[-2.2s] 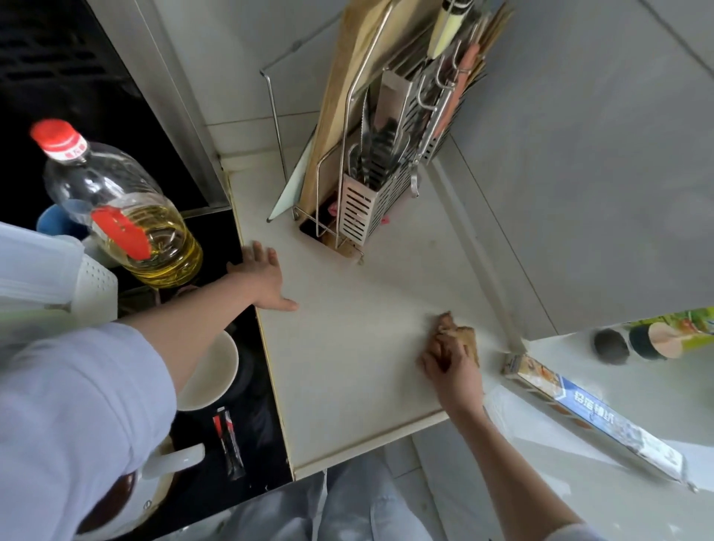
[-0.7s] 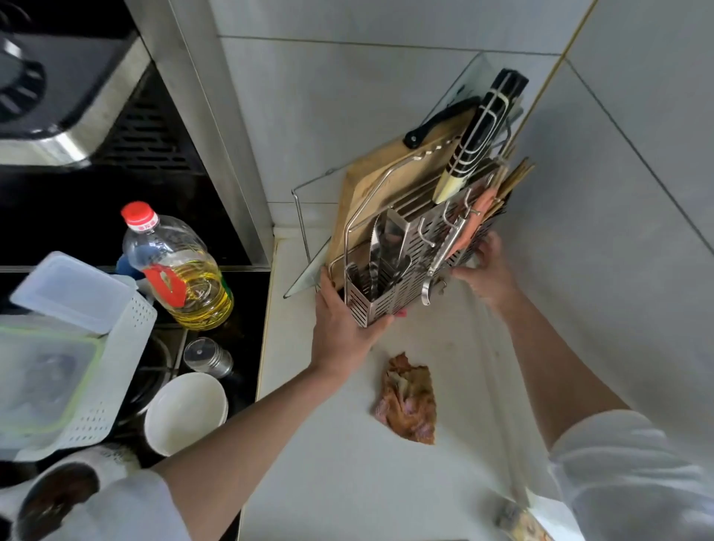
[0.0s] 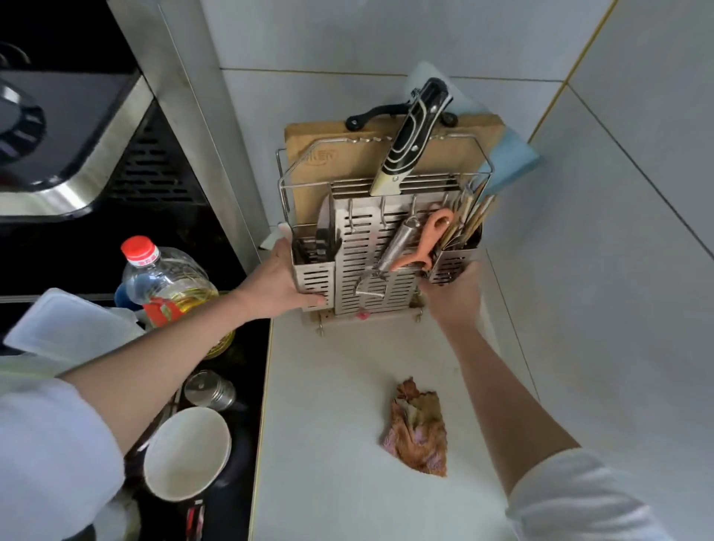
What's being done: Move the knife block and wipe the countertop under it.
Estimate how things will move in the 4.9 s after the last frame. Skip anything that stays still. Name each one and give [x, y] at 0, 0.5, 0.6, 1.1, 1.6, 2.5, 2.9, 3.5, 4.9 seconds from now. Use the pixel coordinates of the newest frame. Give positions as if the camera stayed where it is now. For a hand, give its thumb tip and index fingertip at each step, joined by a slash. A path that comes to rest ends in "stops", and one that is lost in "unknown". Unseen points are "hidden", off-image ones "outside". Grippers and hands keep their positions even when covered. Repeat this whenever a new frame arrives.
stained pink rag: [417, 428] [417, 428] [417, 428] [417, 428] [413, 356] [413, 357] [339, 420] [395, 448] [490, 437]
left hand: [327, 303]/[313, 232] [327, 304]/[320, 243] [326, 301]/[309, 237] [331, 301]/[310, 235] [301, 393]/[301, 336] [297, 383]/[301, 334] [297, 379]/[298, 336] [295, 376]/[295, 338] [367, 422]/[392, 369]
right hand: [415, 279]/[450, 269] [417, 280]/[451, 273] [417, 279]/[450, 273] [421, 289]/[450, 275] [405, 383]/[399, 365] [408, 383]/[398, 356] [330, 458]/[316, 425] [388, 486]/[376, 467] [469, 449]/[475, 419]

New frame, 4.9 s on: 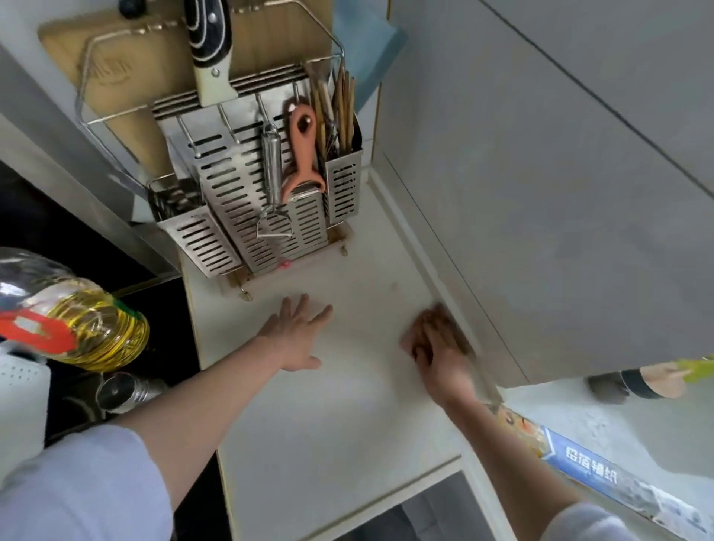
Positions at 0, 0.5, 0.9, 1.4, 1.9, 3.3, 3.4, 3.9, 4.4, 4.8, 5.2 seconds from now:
stained pink rag: [435, 332] [406, 287] [397, 256] [370, 219] [370, 208] [369, 185] [372, 196] [344, 398] outside outside outside
long blue and white foil box: [602, 473] [602, 473] [602, 473] [602, 473] [602, 473] [602, 473] [602, 473] [602, 473] [602, 473] [585, 467] [564, 470]
left hand: [319, 362]/[330, 305] [314, 362]/[332, 300] [314, 361]/[333, 299] [311, 357]/[334, 299] [313, 356]/[336, 294] [313, 356]/[335, 298] [311, 357]/[333, 299] [312, 360]/[328, 298] [434, 432]/[442, 398] [549, 475]/[570, 439] [537, 469]/[555, 446]
right hand: [420, 350]/[419, 322] [390, 313]/[382, 302] [384, 280]/[374, 269] [366, 239]/[356, 233] [363, 232]/[346, 225] [353, 209]/[359, 180] [362, 222]/[365, 191] [337, 441]/[319, 403] outside outside outside

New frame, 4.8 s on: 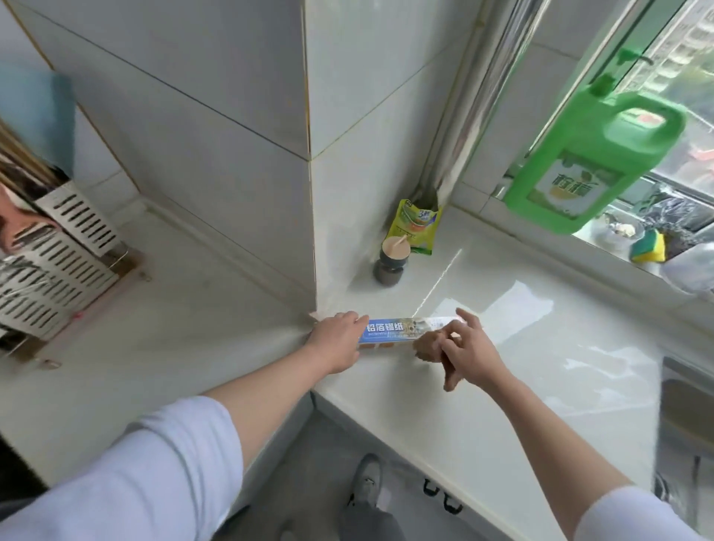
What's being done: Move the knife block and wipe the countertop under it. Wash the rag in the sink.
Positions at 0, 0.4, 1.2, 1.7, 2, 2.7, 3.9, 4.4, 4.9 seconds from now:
stained pink rag: [435, 350] [442, 349] [259, 335] [447, 335] [371, 326] [329, 334] outside outside outside
long blue and white foil box: [390, 331] [383, 342] [225, 289] [243, 282] [241, 283] [241, 283] hidden hidden hidden
left hand: [358, 348]/[364, 318] [355, 350]/[362, 329] [197, 287]/[215, 277] [226, 295]/[215, 272] [256, 352]/[247, 310] [266, 356]/[245, 305] outside outside outside
right hand: [443, 346]/[441, 347] [454, 330]/[448, 337] [272, 332]/[263, 329] [457, 343]/[450, 338] [361, 348]/[356, 335] [316, 352]/[312, 339] outside outside outside

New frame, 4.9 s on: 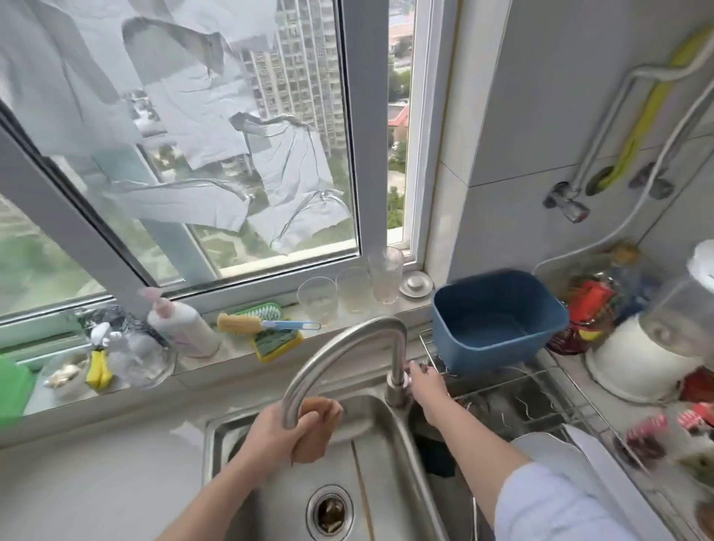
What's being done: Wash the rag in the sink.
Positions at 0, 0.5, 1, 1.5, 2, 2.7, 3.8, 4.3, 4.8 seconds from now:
stained pink rag: [317, 427] [322, 417] [312, 437] [302, 456] [298, 460] [298, 449] [294, 445] [305, 463] [289, 466]
right hand: [415, 365]/[421, 374] [429, 368]/[433, 359] unknown

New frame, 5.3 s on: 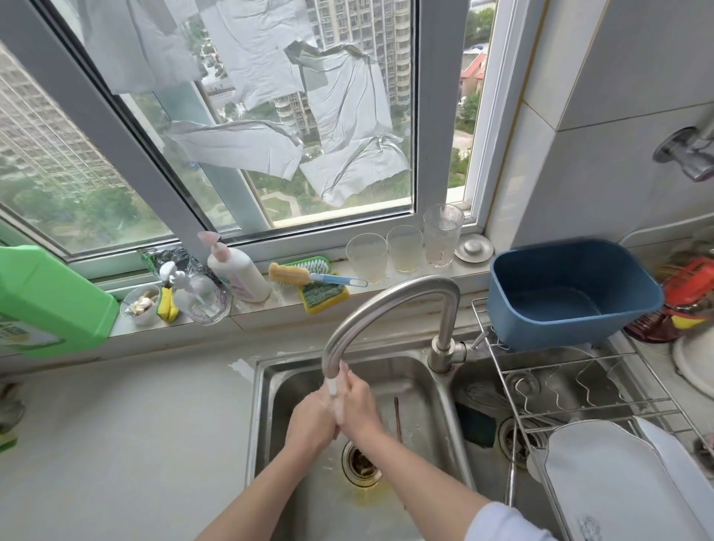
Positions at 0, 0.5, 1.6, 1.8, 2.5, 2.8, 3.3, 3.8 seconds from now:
stained pink rag: [337, 406] [366, 437] [364, 464] [361, 461] [358, 441] [367, 447] [373, 424] [392, 301]
left hand: [337, 392]/[343, 408] [358, 397]/[362, 442] [365, 415]/[357, 432] [358, 412]/[353, 453] [353, 421]/[356, 432] [364, 480]/[356, 414] [361, 386]/[351, 371] [339, 246]/[309, 226]
right hand: [341, 362]/[326, 383] [364, 390]/[359, 424] [373, 412]/[356, 449] [368, 407]/[352, 447] [362, 433]/[359, 417] [390, 445]/[385, 418] [423, 368]/[385, 377] [408, 249]/[410, 238]

